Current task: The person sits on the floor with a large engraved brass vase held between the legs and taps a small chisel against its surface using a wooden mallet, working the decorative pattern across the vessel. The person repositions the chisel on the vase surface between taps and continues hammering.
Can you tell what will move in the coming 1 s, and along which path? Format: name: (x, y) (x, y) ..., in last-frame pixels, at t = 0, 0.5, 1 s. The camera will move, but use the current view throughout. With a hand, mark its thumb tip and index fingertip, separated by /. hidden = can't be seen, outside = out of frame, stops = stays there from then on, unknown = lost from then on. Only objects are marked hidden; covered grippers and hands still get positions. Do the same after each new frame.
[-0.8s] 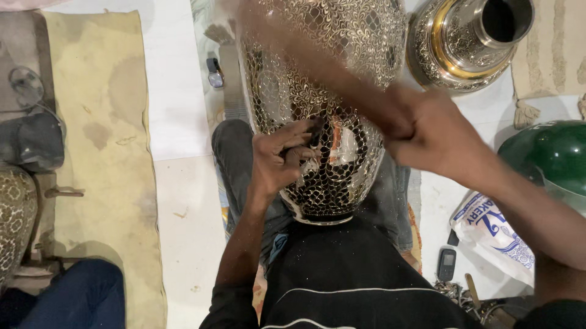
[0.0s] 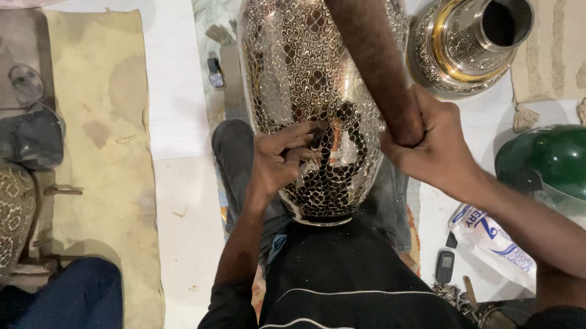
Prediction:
wooden stick mallet: (375, 57) (331, 79) (336, 97)
right hand: (388, 136)/(396, 111) (390, 151)/(408, 126) (408, 157)/(412, 134)

